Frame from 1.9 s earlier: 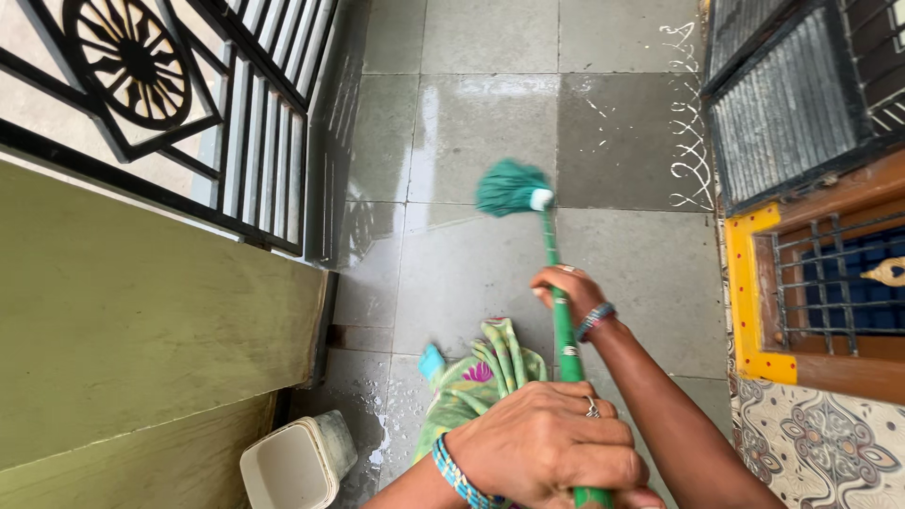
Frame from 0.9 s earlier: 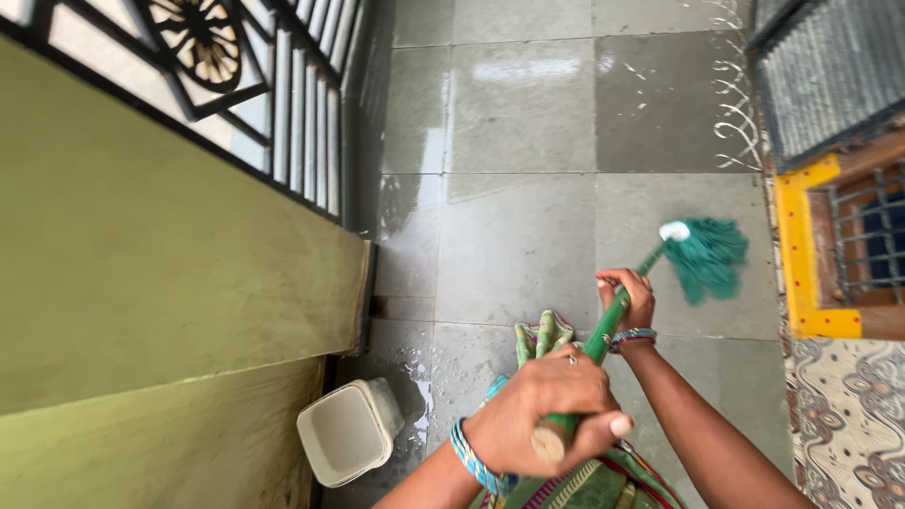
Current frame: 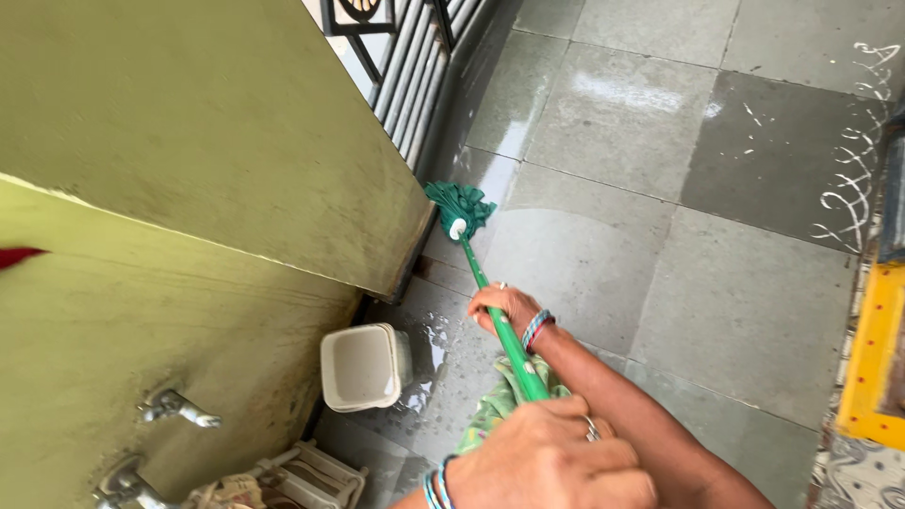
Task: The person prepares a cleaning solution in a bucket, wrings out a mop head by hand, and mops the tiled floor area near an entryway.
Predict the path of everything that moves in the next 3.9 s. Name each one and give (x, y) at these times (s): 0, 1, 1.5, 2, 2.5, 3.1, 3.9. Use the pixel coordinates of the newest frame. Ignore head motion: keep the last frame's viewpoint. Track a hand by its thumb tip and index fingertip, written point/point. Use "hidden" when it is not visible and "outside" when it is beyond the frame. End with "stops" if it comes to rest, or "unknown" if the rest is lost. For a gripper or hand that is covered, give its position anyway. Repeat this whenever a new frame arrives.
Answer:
green string mop with green handle: (484, 286) (834, 417) (635, 415) (413, 408) (486, 476) outside outside
left hand: outside/(605, 498) outside outside outside outside outside outside
right hand: (479, 317)/(475, 314) (755, 386)/(760, 380) (602, 378)/(604, 373) (419, 405)/(415, 400) (485, 464)/(484, 458) outside outside

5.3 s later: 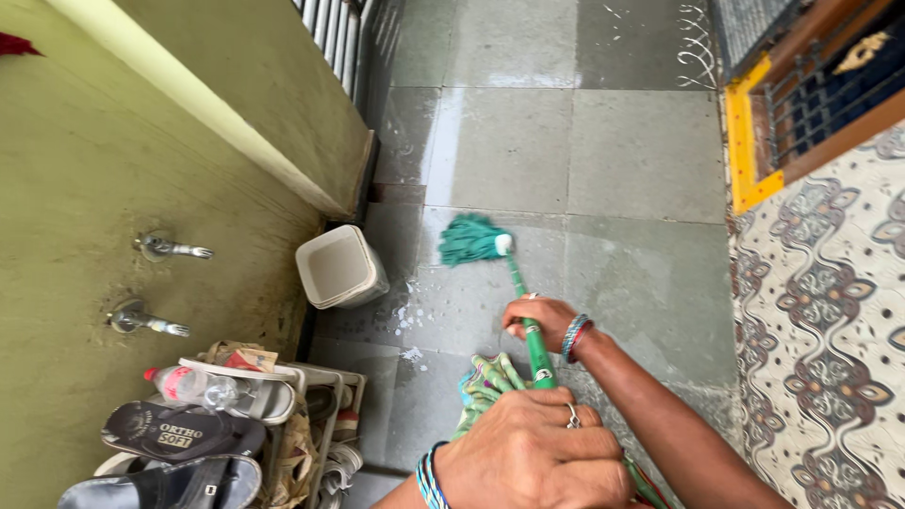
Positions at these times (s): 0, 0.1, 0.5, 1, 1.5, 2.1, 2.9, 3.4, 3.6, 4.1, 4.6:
green string mop with green handle: (525, 301) (563, 301) (690, 331) (636, 327) (433, 264) (384, 304) (641, 341) (697, 445) (659, 461) (483, 480) outside
left hand: (603, 503)/(587, 491) outside/(612, 491) (683, 462)/(675, 443) (625, 431)/(585, 439) (443, 389)/(413, 410) (499, 422)/(480, 429) outside outside outside outside outside
right hand: (514, 330)/(512, 325) (544, 324)/(543, 319) (648, 335)/(650, 329) (607, 325)/(611, 321) (439, 271)/(438, 266) (408, 351)/(403, 345) (607, 341)/(606, 334) (658, 424)/(665, 402) (632, 433)/(638, 410) (487, 439)/(485, 427) outside

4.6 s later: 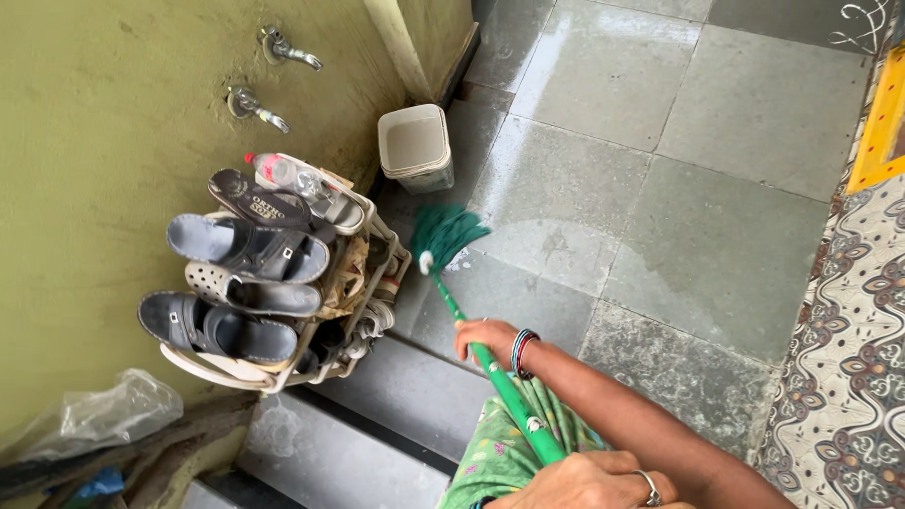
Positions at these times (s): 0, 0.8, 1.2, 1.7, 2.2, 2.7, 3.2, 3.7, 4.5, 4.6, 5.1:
green string mop with green handle: (467, 331) (734, 423) (814, 501) (685, 467) (509, 410) (544, 389) (779, 307) (881, 311) (819, 183) (810, 157) (701, 34)
left hand: outside outside outside outside outside outside outside/(879, 499) outside outside outside (819, 33)/(788, 49)
right hand: (476, 358)/(466, 355) (681, 392)/(680, 395) (738, 464)/(741, 458) (656, 427)/(650, 418) (509, 386)/(496, 380) (529, 367)/(525, 363) (736, 275)/(728, 286) (833, 312)/(823, 297) (774, 199)/(797, 207) (770, 174)/(792, 181) (649, 93)/(673, 60)

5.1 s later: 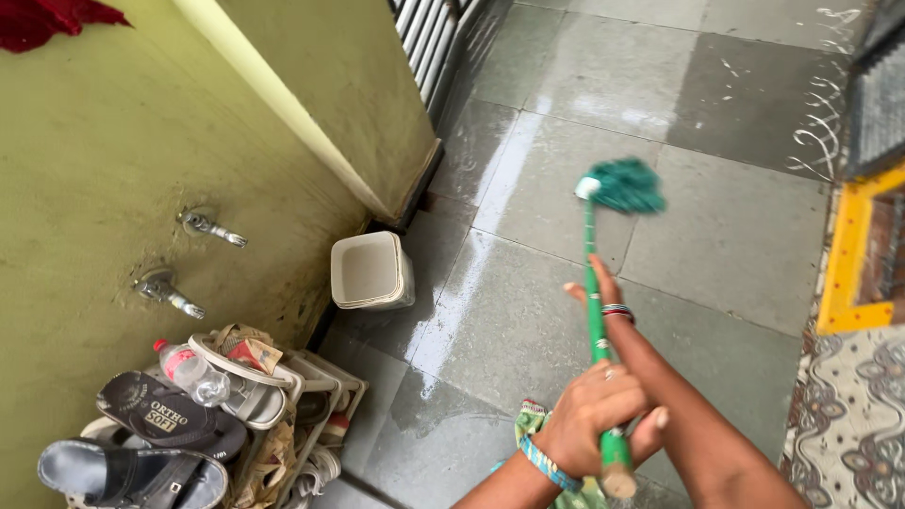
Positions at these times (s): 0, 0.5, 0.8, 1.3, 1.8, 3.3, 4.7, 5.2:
green string mop with green handle: (593, 283) (546, 271) (611, 293) outside outside outside outside outside
left hand: (662, 420)/(632, 428) (725, 454)/(662, 432) outside/(726, 484) outside outside outside unknown
right hand: (568, 288)/(591, 256) (537, 307)/(538, 292) (595, 319)/(598, 305) (690, 486)/(705, 477) outside outside outside outside

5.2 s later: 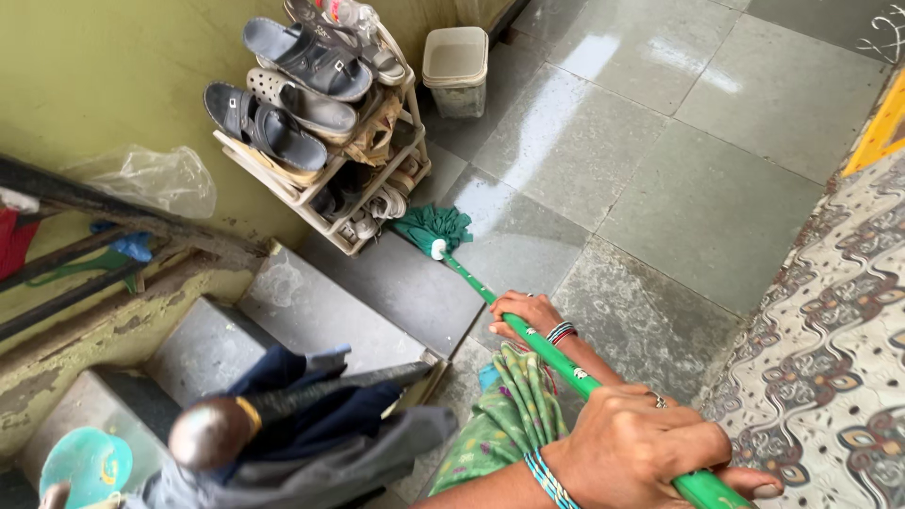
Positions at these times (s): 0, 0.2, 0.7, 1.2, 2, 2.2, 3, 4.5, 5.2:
green string mop with green handle: (503, 311) (554, 343) (729, 443) (645, 466) (505, 389) (534, 368) (628, 348) outside (492, 444)
left hand: (761, 497)/(673, 474) outside outside outside outside outside/(604, 498) outside outside outside
right hand: (491, 327)/(501, 318) (533, 347)/(543, 337) (681, 415)/(697, 413) (621, 425)/(634, 430) (495, 376)/(499, 362) (510, 358)/(521, 344) (598, 287)/(594, 281) (594, 504)/(603, 498) (516, 401)/(504, 395)

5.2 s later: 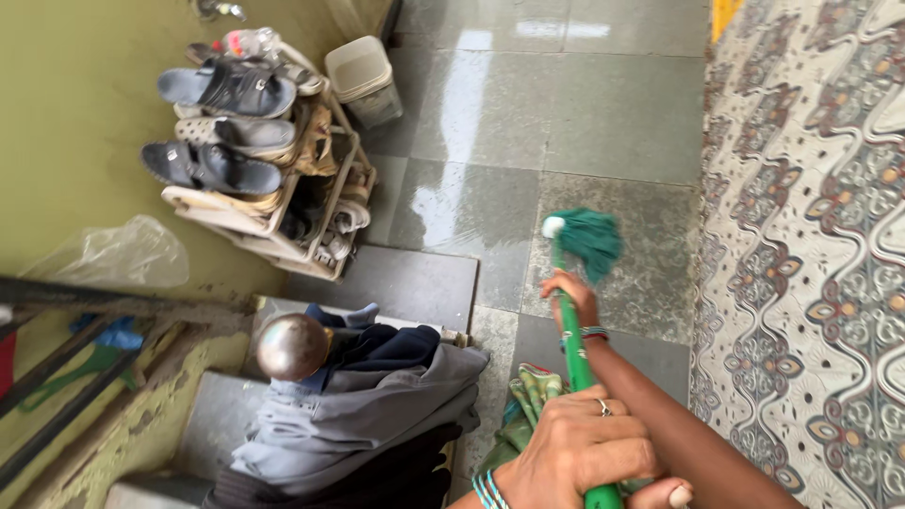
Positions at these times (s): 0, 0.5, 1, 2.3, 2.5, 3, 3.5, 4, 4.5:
green string mop with green handle: (564, 297) (487, 345) (616, 363) (696, 312) (681, 279) (588, 219) (522, 204) (580, 196) (570, 178)
left hand: (685, 489)/(619, 483) (747, 498)/(697, 495) outside (793, 492)/(729, 475) (732, 429)/(689, 424) (664, 300)/(636, 320) (739, 163)/(721, 202) (827, 80)/(825, 72) (836, 57)/(841, 44)
right hand: (559, 294)/(547, 292) (482, 353)/(483, 356) (584, 347)/(582, 354) (674, 311)/(672, 299) (653, 292)/(667, 267) (575, 237)/(580, 225) (506, 241)/(496, 227) (558, 241)/(556, 231) (534, 221)/(529, 213)

